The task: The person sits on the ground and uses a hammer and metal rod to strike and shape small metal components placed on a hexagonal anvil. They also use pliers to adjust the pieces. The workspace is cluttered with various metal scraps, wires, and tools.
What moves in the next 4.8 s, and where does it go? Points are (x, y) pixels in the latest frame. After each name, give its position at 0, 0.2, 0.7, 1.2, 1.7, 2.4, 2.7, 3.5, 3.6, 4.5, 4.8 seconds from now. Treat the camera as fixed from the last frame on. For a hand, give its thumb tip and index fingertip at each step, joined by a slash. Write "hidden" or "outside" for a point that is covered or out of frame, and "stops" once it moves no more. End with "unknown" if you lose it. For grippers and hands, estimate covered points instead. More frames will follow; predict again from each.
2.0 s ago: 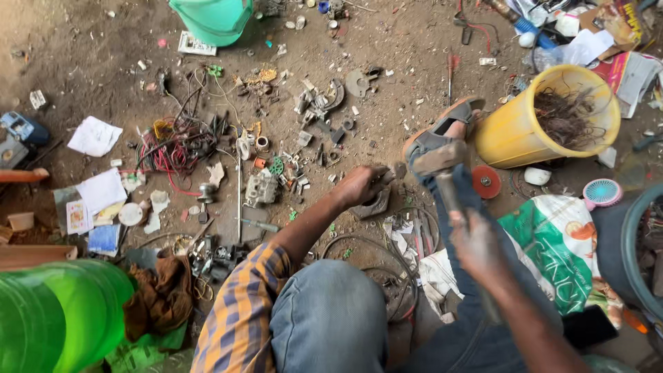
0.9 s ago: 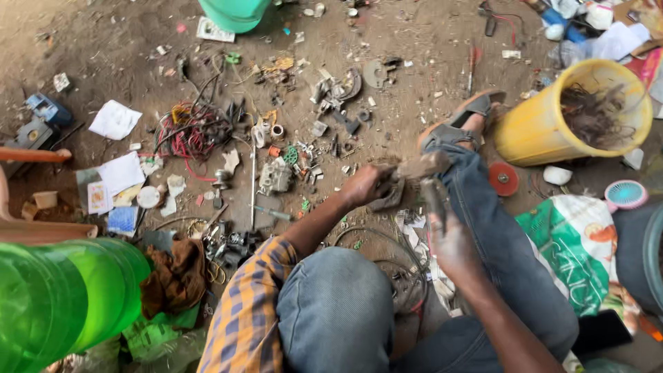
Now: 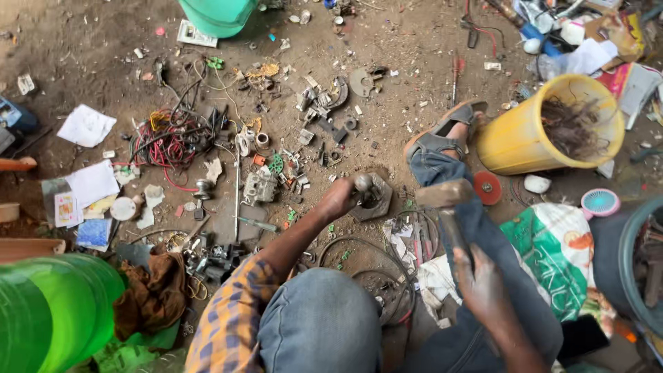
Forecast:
hammer with dark handle: (454, 233) (429, 245) (361, 276) (354, 277) (353, 279) (360, 272) stops
short metal punch rod: (366, 186) (329, 181) hidden hidden hidden (196, 330) (234, 304) (321, 245) (322, 259) hidden hidden
small shiny metal component: hidden (368, 195) (368, 195) (368, 195) (368, 195) (370, 195) (371, 202) (346, 233) (343, 251) (352, 260) (353, 260)
left hand: (363, 194)/(366, 187) (340, 188)/(340, 182) (322, 249)/(322, 247) (226, 235)/(227, 227) (153, 242)/(147, 244) (204, 321)/(198, 321) (212, 317)/(208, 307) (327, 253)/(324, 237) (334, 260)/(334, 249) (339, 268)/(340, 257) (340, 266)/(340, 259)
right hand: (457, 252)/(461, 260) (429, 264)/(434, 274) (382, 296)/(385, 280) (391, 283)/(397, 276) (395, 282)/(402, 277) (379, 205)/(386, 196) (373, 210)/(376, 204) (351, 234)/(347, 225) (348, 254)/(346, 246) (354, 271)/(354, 255) (355, 272)/(355, 259)

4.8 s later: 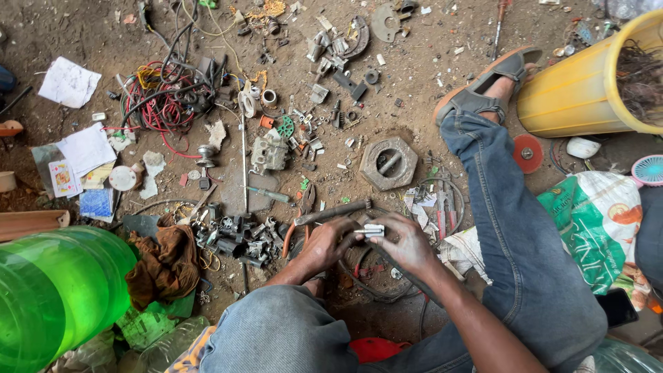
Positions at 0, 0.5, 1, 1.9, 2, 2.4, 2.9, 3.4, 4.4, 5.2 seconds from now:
hammer with dark handle: (402, 269) (402, 269) (402, 269) (405, 185) (414, 182) (426, 191) (420, 195) (420, 193) (376, 234) (376, 234)
short metal punch rod: hidden hidden hidden (307, 220) (308, 221) (309, 221) (310, 221) (312, 223) (320, 226) (253, 256)
small shiny metal component: (373, 231) (385, 161) (385, 160) (387, 156) (387, 156) (387, 156) (387, 156) (387, 156) (388, 156) hidden
left hand: (358, 236)/(357, 228) (341, 228)/(334, 214) (341, 228)/(334, 215) (309, 207)/(310, 201) (310, 207)/(312, 201) (311, 209)/(311, 202) (313, 207)/(314, 202) (320, 212)/(320, 206) (334, 220)/(335, 217) (250, 257)/(255, 245)
right hand: (373, 242)/(373, 227) (384, 168)/(387, 153) (385, 171)/(395, 154) (409, 194)/(412, 183) (413, 189)/(415, 180) (430, 191)/(421, 209) (421, 193)/(413, 213) (419, 191)/(412, 211) (387, 165)/(400, 159) (389, 161)/(390, 145)

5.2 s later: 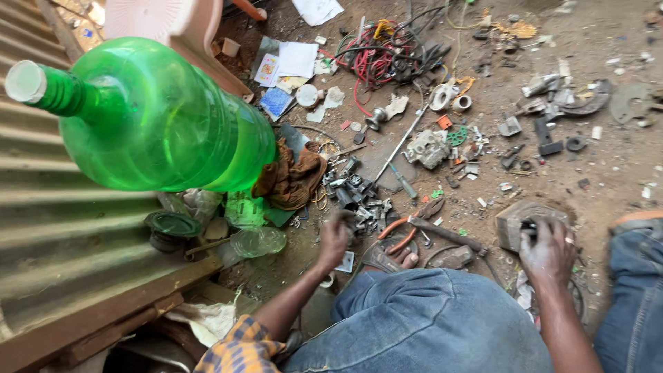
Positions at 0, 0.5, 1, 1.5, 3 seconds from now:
hammer with dark handle: (461, 261) (461, 261) (461, 261) (461, 261) (539, 268)
short metal punch rod: (347, 223) hidden hidden hidden (546, 289)
left hand: (345, 222)/(355, 215) (354, 232)/(351, 214) (357, 225)/(355, 208) (341, 148)/(337, 132) (517, 320)/(552, 282)
right hand: (525, 232)/(538, 220) (527, 226)/(536, 216) (522, 225)/(525, 210) (525, 218)/(523, 203) (535, 259)/(516, 259)

